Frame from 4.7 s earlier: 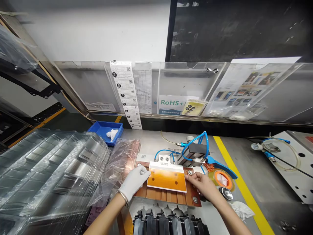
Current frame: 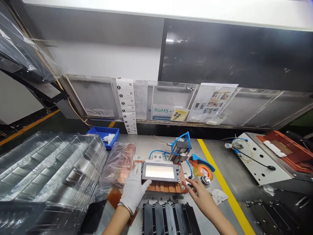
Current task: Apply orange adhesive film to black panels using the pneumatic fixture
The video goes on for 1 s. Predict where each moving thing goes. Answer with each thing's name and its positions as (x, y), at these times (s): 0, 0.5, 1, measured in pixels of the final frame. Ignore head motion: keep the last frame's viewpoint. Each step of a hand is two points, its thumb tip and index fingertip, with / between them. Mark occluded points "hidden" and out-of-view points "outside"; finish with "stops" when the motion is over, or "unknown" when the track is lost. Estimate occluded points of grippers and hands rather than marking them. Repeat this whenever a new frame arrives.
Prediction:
black rectangular panel: (161, 172) (160, 182) (158, 231)
left hand: (147, 179)/(140, 164) (146, 185)/(142, 178) (127, 208)/(129, 207)
right hand: (187, 186)/(184, 181) (182, 183)/(178, 185) outside/(185, 217)

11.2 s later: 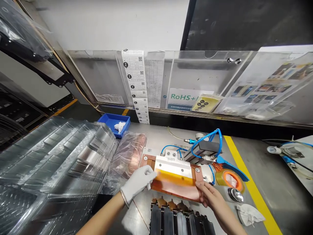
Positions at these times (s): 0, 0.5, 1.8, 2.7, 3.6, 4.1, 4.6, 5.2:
orange adhesive film sheet: (176, 185) (174, 176) (173, 173) (173, 175) (173, 175) hidden hidden hidden
black rectangular panel: (156, 221) (156, 221) (156, 221) (155, 230) (170, 210) (173, 183) (173, 177) (173, 175)
left hand: (156, 173)/(152, 179) (155, 166)/(151, 169) (155, 166)/(153, 170) outside/(149, 206) (169, 220)/(168, 205) (168, 197)/(170, 191) (177, 197)/(179, 181) (154, 175)/(149, 161)
right hand: (196, 182)/(200, 195) (189, 170)/(194, 178) (212, 195)/(211, 195) unknown

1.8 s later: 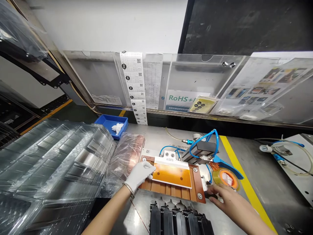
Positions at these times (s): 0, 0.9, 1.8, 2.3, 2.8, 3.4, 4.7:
black rectangular panel: (155, 221) (155, 232) (170, 211) (172, 184) (172, 177) (172, 176) outside
left hand: (154, 168)/(152, 171) outside/(149, 208) (169, 221)/(167, 206) (168, 198)/(169, 192) (176, 198)/(178, 181) (153, 176)/(148, 163) (129, 226)/(128, 204)

